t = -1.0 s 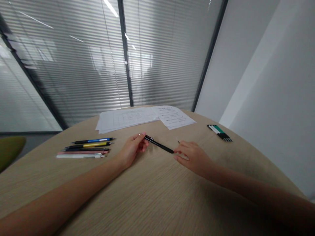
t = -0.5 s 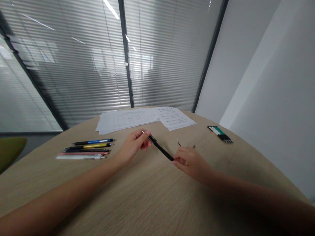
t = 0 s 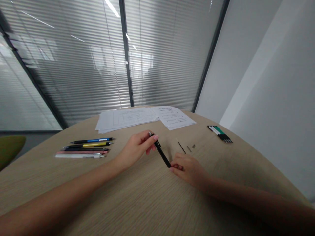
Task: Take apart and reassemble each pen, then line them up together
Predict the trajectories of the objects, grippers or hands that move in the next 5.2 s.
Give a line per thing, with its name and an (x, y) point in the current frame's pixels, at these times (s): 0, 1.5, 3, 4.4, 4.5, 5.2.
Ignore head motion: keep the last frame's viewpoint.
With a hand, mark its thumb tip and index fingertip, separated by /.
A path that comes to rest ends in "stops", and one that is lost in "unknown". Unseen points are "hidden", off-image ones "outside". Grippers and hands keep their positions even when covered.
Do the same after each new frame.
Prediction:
black pen barrel: (158, 147) (153, 137) (154, 143) (152, 137) stops
black pen grip sleeve: (167, 162) (167, 151) (166, 153) (172, 150) (173, 150) (173, 153)
left hand: (158, 137)/(155, 147) (148, 125)/(146, 136) (147, 130)/(147, 139) (140, 127)/(141, 134) stops
right hand: (172, 170)/(173, 171) (178, 154)/(176, 155) (182, 150)/(176, 149) (178, 155)/(178, 156) (178, 156)/(178, 156) (177, 155)/(182, 157)

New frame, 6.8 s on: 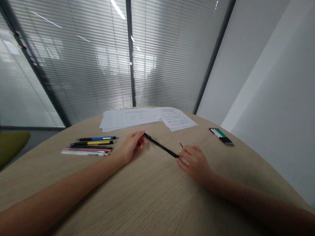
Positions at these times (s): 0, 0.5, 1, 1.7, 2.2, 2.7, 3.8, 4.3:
black pen barrel: (156, 143) (160, 149) (161, 153) (158, 134) (158, 141) (159, 145) (160, 147) (160, 148)
black pen grip sleeve: (174, 155) (176, 152) (177, 151) (164, 126) (171, 136) (172, 143) (173, 147) (174, 147)
left hand: (146, 131)/(145, 138) (158, 147)/(156, 148) (159, 156)/(161, 154) (155, 142)/(156, 141) (156, 146)/(156, 143) (155, 148)/(157, 147) stops
right hand: (178, 158)/(179, 158) (180, 155)/(180, 153) (181, 153)/(180, 152) (181, 153)/(181, 151) (183, 153)/(180, 152) (183, 151)/(181, 150) stops

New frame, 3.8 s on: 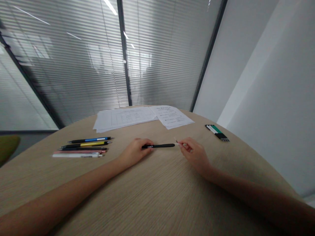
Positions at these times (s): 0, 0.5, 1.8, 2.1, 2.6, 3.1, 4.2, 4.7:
black pen barrel: (156, 146) (156, 147) (155, 139) (156, 146) (155, 144) (151, 140) (149, 142) (152, 143)
black pen grip sleeve: (169, 146) (170, 146) (166, 134) (170, 146) (167, 143) (162, 140) (159, 145) (162, 146)
left hand: (152, 149)/(154, 147) (152, 149)/(153, 148) (150, 143)/(152, 141) (151, 148)/(153, 146) (148, 146)/(151, 145) (144, 142)/(147, 141) (141, 141)/(144, 140) (144, 142)/(146, 142)
right hand: (181, 146)/(179, 146) (180, 147)/(177, 147) (184, 144)/(185, 146) (181, 151)/(182, 151) (184, 153)/(185, 154) (185, 150)/(186, 153) (187, 152)/(187, 153) (183, 152)/(183, 154)

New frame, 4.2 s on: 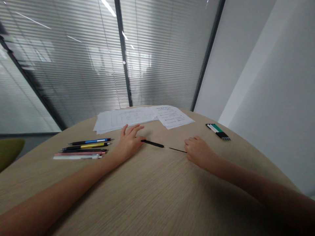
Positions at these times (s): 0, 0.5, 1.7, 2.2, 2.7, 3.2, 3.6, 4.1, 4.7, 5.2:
black pen barrel: (149, 142) (152, 144) (153, 140) (154, 143) (155, 144) (156, 145) stops
black pen grip sleeve: (159, 146) (162, 146) (165, 138) (166, 142) (167, 145) (167, 147) stops
thin ink refill: (179, 150) (175, 151) (172, 137) (173, 142) (174, 145) (174, 148) stops
small metal spring: hidden hidden (187, 147) (187, 147) (183, 148) (180, 148) stops
left hand: (141, 142)/(145, 140) (144, 143)/(146, 142) (146, 142)/(148, 140) (147, 144)/(149, 142) (147, 144)/(150, 143) (148, 145)/(150, 145) (148, 146)/(151, 145) stops
right hand: (188, 152)/(188, 153) (184, 152)/(183, 154) (190, 138)/(189, 138) (191, 148)/(191, 149) (188, 146)/(189, 149) (185, 147)/(185, 149) stops

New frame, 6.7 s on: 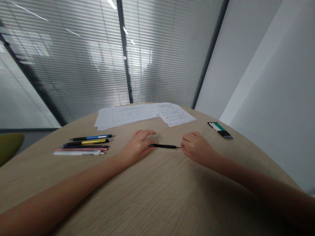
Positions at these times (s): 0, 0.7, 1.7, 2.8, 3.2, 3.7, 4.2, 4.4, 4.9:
black pen grip sleeve: (171, 147) (171, 147) (172, 148) (169, 142) stops
small metal spring: (179, 147) (179, 148) (179, 149) (176, 142) (176, 143) (177, 141) (177, 141) (178, 141) hidden
silver pen tip cone: hidden hidden hidden (194, 143) (194, 143) (183, 140) (182, 140) (182, 140) (178, 141)
right hand: (183, 146)/(185, 149) (183, 147)/(184, 149) (181, 148)/(182, 150) (197, 142)/(194, 141) (196, 142)/(195, 144) (185, 140)/(184, 141) (184, 141)/(183, 142) (183, 141)/(183, 142) (181, 143)/(180, 142)

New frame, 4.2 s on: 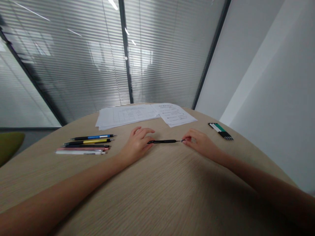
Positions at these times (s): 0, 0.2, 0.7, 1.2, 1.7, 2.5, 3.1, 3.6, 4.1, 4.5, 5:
black pen barrel: (159, 142) (159, 142) (160, 142) (161, 144) (162, 147) (166, 150) (162, 145) (162, 146) (163, 146) (162, 144) (164, 147)
black pen grip sleeve: (171, 141) (171, 141) (171, 142) (172, 145) (173, 146) (176, 149) (174, 145) (174, 146) (175, 146) (173, 144) (175, 147)
silver pen tip cone: (183, 140) (183, 140) (179, 142) (179, 145) (180, 146) (182, 148) (180, 145) (180, 146) (181, 146) (180, 144) (181, 147)
left hand: (152, 143)/(154, 142) (152, 143)/(155, 142) (153, 144)/(155, 142) (153, 146)/(155, 145) (155, 148)/(156, 149) (158, 151)/(159, 153) (155, 147)/(157, 146) (156, 147)/(157, 148) (156, 147)/(157, 146) (156, 145)/(157, 144) (157, 149)/(158, 149)
right hand: (185, 141)/(184, 142) (184, 141)/(184, 142) (182, 143)/(181, 143) (180, 147)/(180, 147) (180, 148)/(180, 148) (181, 143)/(184, 155) (179, 147)/(177, 141) (179, 147)/(179, 147) (181, 142)/(182, 153) (179, 147)/(179, 144) (181, 143)/(185, 153)

